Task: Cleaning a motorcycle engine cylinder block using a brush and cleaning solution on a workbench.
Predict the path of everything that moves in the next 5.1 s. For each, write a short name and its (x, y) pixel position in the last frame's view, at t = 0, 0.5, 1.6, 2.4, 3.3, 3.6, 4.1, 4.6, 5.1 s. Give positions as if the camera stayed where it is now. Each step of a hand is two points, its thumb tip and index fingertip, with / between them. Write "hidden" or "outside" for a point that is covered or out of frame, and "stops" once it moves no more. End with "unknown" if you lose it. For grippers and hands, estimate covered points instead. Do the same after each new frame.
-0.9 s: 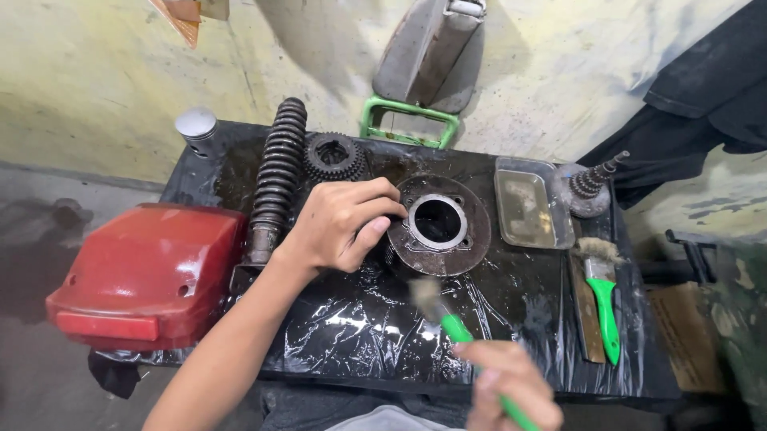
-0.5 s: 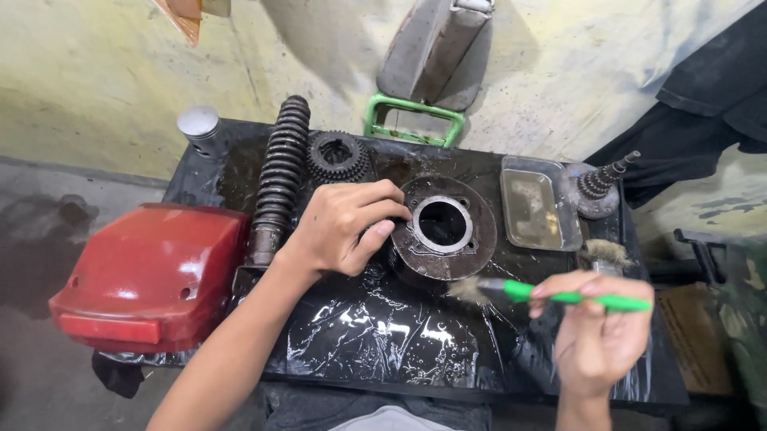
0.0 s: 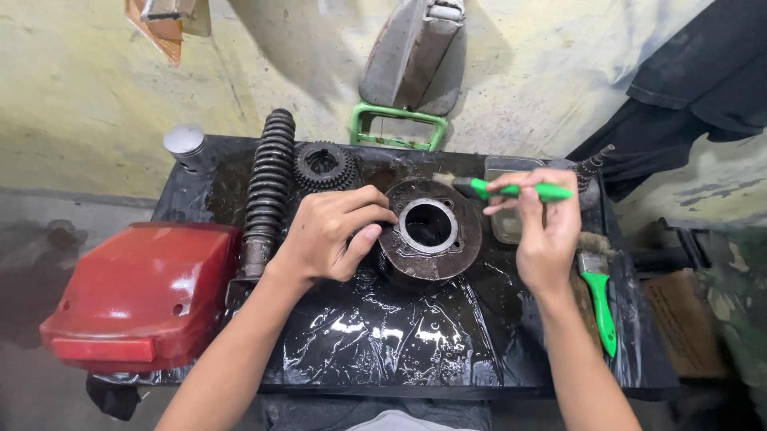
green-handled paintbrush: (503, 188) (512, 337) (527, 324) (532, 292) (524, 279) (504, 312) (479, 167) (340, 173) (327, 187)
left hand: (376, 227)/(392, 224) (375, 229)/(393, 226) (377, 226)/(395, 221) (376, 227)/(393, 222) (375, 228)/(393, 227) (376, 228)/(392, 227) (355, 218)/(379, 197) (297, 210)/(337, 190) (252, 211)/(297, 190)
right hand: (531, 184)/(525, 183) (553, 352)/(542, 345) (575, 333)/(576, 331) (573, 287)/(576, 291) (565, 273)/(563, 273) (550, 303)/(545, 303) (486, 137)/(484, 138) (320, 166)/(326, 159) (316, 200)/(313, 175)

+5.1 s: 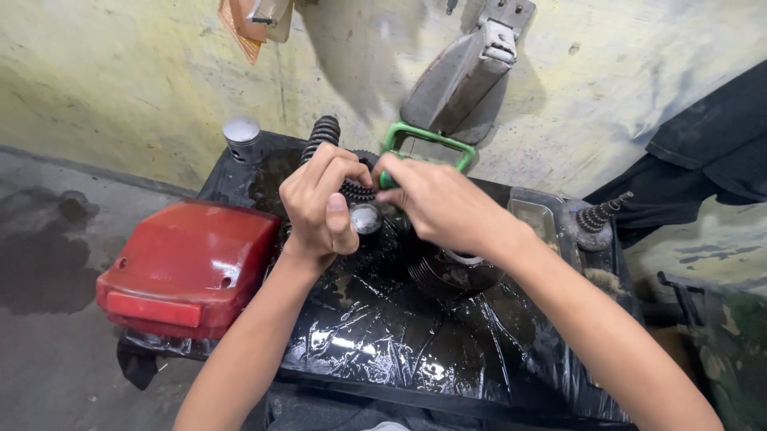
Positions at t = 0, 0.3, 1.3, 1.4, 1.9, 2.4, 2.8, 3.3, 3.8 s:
green-handled paintbrush: (391, 189) (396, 276) (424, 314) (431, 322) (459, 331) (495, 333) (522, 333) (524, 334) (509, 339)
left hand: (337, 197)/(367, 187) (340, 199)/(367, 189) (393, 215)/(408, 208) (410, 209)/(421, 207) (428, 230)/(428, 230) stops
right hand: (380, 199)/(379, 177) (386, 298)/(375, 271) (422, 335)/(416, 327) (417, 351)/(422, 340) (455, 360)/(463, 356) (497, 358)/(501, 355) (537, 356)/(540, 350) (548, 360)/(549, 352) (530, 367)/(533, 360)

